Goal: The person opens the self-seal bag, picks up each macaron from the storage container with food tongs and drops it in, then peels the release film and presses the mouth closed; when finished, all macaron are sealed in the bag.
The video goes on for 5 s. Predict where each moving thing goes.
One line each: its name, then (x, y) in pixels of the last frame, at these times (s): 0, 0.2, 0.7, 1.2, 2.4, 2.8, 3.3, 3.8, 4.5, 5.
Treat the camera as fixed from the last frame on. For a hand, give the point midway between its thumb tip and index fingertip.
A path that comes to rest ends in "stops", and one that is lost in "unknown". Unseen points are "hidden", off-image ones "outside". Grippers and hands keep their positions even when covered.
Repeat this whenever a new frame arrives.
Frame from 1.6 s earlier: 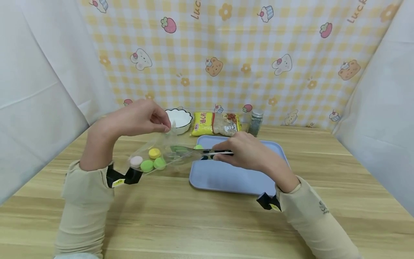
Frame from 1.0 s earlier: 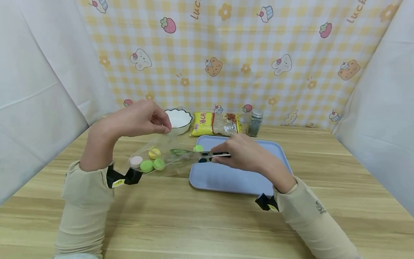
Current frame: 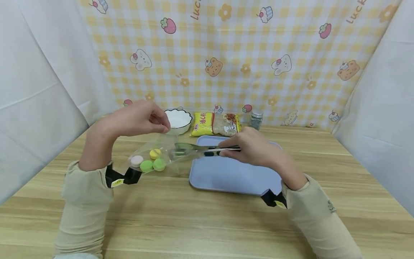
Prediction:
metal food tongs: (207, 150) (214, 140) (220, 135) (211, 146) (200, 146) (194, 159) (210, 148) (194, 159) (200, 155) (199, 154)
green macaron: (181, 150) (184, 137) (186, 130) (176, 147) (166, 144) (166, 160) (189, 146) (164, 161) (182, 153) (183, 151)
right hand: (217, 152) (227, 143) (237, 138) (229, 147) (218, 146) (207, 160) (221, 152) (210, 159) (217, 164) (212, 163)

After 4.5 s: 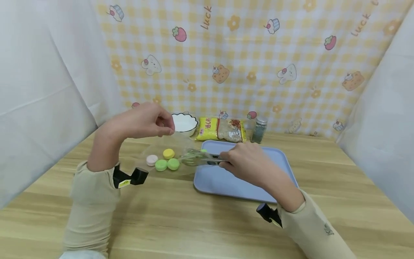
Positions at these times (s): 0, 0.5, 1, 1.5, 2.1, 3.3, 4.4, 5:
clear plastic self-seal bag: (168, 154) (171, 153) (173, 151) (177, 149) (179, 151) stops
metal food tongs: (207, 158) (206, 157) (219, 148) (256, 135) (232, 149) (262, 128) (249, 144) (247, 148)
green macaron: (204, 153) (204, 153) (204, 153) (204, 153) (207, 154) (229, 121) (210, 144) (212, 149)
left hand: (168, 134) (171, 134) (173, 126) (169, 121) (175, 125) (176, 127) (179, 130) (180, 131)
right hand: (223, 167) (218, 166) (235, 155) (268, 139) (244, 149) (276, 130) (264, 144) (262, 148)

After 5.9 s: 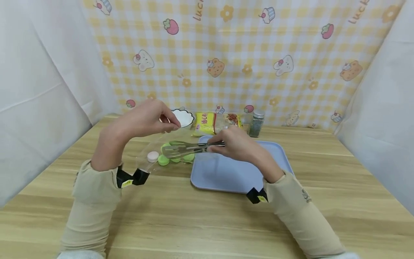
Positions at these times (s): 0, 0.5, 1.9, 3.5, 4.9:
clear plastic self-seal bag: (171, 150) (170, 154) (179, 158) (178, 158) (176, 164)
metal food tongs: (194, 148) (177, 155) (317, 138) (318, 165) (318, 165)
green macaron: (167, 149) (152, 156) (149, 173) stops
left hand: (175, 130) (177, 133) (176, 138) (177, 137) (188, 137)
right hand: (204, 148) (186, 156) (326, 144) unknown

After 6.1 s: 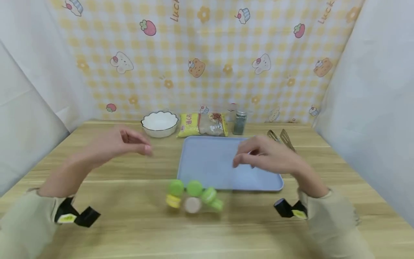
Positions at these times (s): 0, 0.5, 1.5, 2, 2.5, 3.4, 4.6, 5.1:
clear plastic self-seal bag: (193, 174) (223, 167) (218, 162) (218, 159) (215, 167) (209, 174) (209, 171) (208, 169)
left hand: (150, 149) (186, 144) (175, 134) (177, 123) (182, 131) (183, 154) (184, 144) (184, 141)
right hand: (232, 166) (257, 155) (252, 135) (260, 126) (185, 131) (186, 147) (193, 134) (200, 124)

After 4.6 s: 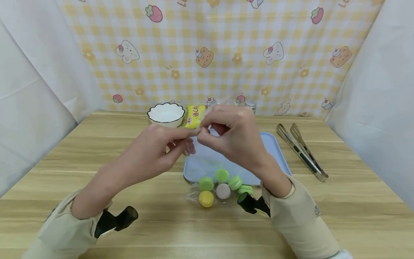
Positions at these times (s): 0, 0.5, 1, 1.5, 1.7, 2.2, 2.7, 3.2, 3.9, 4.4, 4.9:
thin clear release film strip: hidden (206, 129) (204, 130) (207, 126) (208, 124) (210, 118) (210, 118) (213, 116) (215, 115) stops
left hand: (191, 140) (191, 136) (189, 138) (185, 136) (183, 134) (181, 131) (177, 128) stops
right hand: (201, 130) (209, 120) (216, 123) (222, 122) (224, 120) (232, 114) (238, 112) (243, 109) (249, 106) (253, 105) (254, 105)

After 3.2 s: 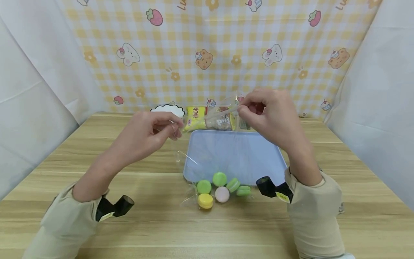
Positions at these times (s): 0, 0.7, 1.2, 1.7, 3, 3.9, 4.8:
right hand: (242, 109) (247, 107) (251, 106) stops

